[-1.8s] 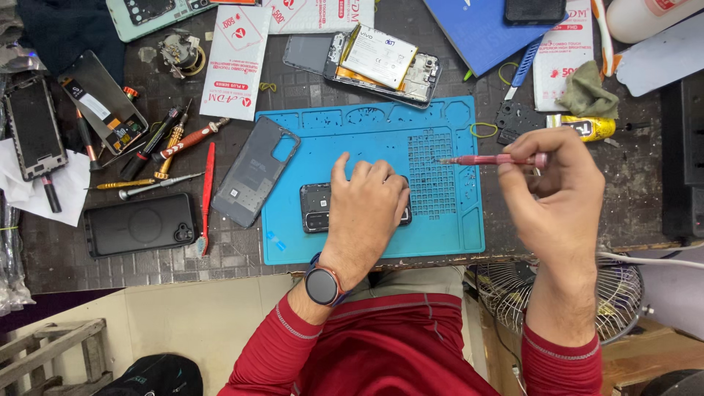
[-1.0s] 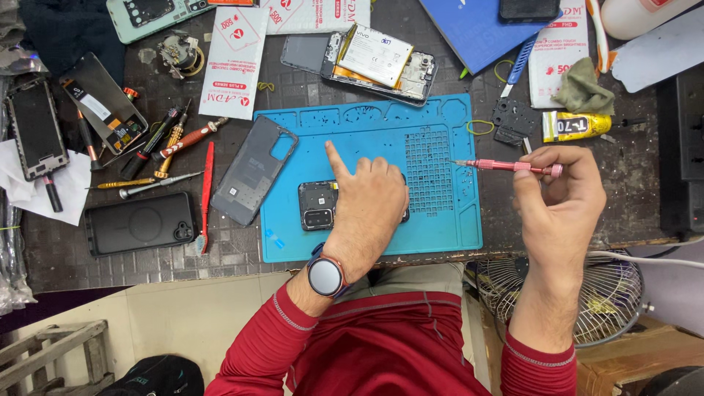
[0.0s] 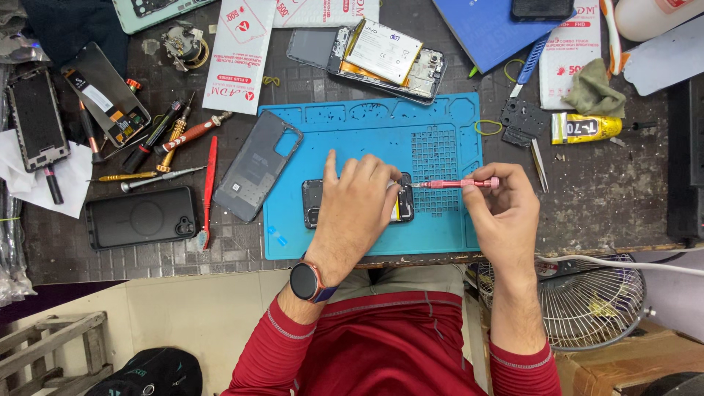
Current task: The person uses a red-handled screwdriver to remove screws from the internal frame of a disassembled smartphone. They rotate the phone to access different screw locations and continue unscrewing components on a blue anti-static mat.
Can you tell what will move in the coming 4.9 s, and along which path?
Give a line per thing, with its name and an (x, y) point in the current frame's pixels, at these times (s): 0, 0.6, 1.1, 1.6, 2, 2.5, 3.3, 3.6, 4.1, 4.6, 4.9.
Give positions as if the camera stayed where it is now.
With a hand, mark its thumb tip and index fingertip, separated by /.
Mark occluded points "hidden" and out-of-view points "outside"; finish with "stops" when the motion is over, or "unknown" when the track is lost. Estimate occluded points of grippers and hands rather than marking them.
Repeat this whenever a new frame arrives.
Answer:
pinkish-red precision screwdriver: (453, 184) (456, 184) (458, 181) (460, 178) (462, 178) (462, 179) (480, 178) (484, 178) (490, 180) (503, 186) (481, 188)
left hand: (396, 190)/(393, 177) (401, 193)/(402, 181) (404, 192)/(404, 184) (406, 188)/(399, 186) (401, 184)/(396, 177) (401, 184)/(393, 174) (395, 192)/(401, 188) (401, 189)/(404, 188) (399, 184)/(402, 181) (369, 229)/(345, 171) (351, 235)/(332, 176)
right hand: (467, 185)/(478, 175) (468, 183)/(480, 173) (471, 179)/(480, 170) (473, 177)/(481, 169) (475, 177)/(485, 169) (475, 176)/(485, 169) (497, 177)/(510, 171) (503, 180)/(516, 173) (509, 179)/(518, 172) (532, 182)/(518, 175) (460, 189)/(510, 162)

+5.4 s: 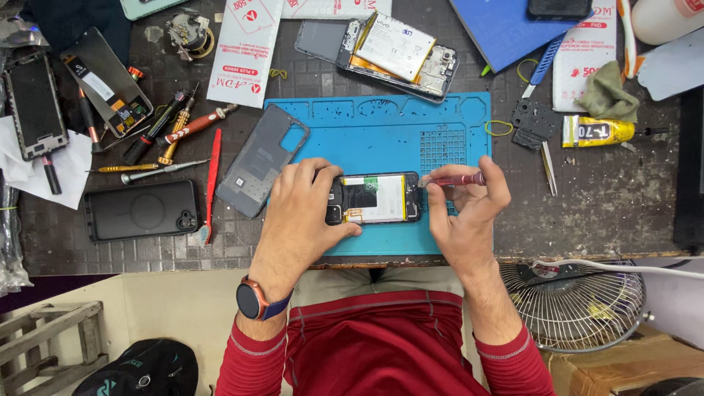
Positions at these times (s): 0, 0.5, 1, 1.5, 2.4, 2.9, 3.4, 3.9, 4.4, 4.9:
pinkish-red precision screwdriver: (454, 180) (456, 177) (440, 180) (422, 183) (427, 181) (437, 172) (475, 165) (524, 170) (549, 172) (576, 167)
left hand: (356, 233)/(337, 171) (354, 233)/(336, 171) (354, 233)/(336, 171) (366, 231)/(355, 174) (409, 207)/(402, 175) (409, 206)/(403, 175) (410, 191)/(408, 183) (399, 192)/(403, 191) (399, 193)/(404, 184) (405, 185)/(401, 178)
right hand: (432, 185)/(479, 158) (432, 186)/(480, 153) (424, 187)/(427, 172) (430, 189)/(414, 173) (432, 192)/(424, 169) (441, 180)/(433, 164) (484, 172)/(489, 155) (533, 173)/(550, 166) (555, 175)/(576, 173) (585, 169)/(605, 173)

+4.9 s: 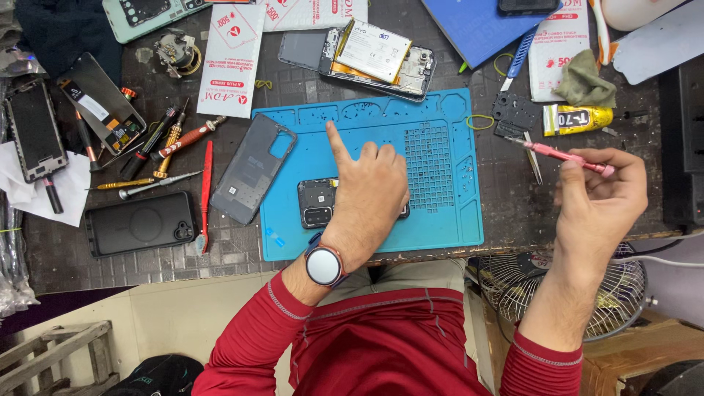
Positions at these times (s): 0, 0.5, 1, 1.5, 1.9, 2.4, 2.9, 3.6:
pinkish-red precision screwdriver: (561, 155) (580, 157) (567, 158) (564, 156) (566, 157) (566, 160) (616, 176) (435, 162)
black smartphone with exposed battery and green sticker: (353, 200) (354, 200) (352, 202) (343, 169) (332, 170) (340, 152) (359, 200) (375, 226)
left hand: (394, 184)/(389, 177) (380, 227)/(371, 163) (382, 220)/(370, 184) (366, 175)/(390, 151) (358, 180)/(382, 157) (346, 159)/(372, 117) (326, 150)/(371, 126) (350, 173)/(393, 168)
right hand: (570, 156)/(590, 159) (584, 178)/(594, 175) (573, 181)/(579, 177) (571, 180)/(578, 176) (573, 180)/(578, 177) (572, 178)/(579, 172) (603, 180)/(617, 175) (406, 162)/(471, 140)

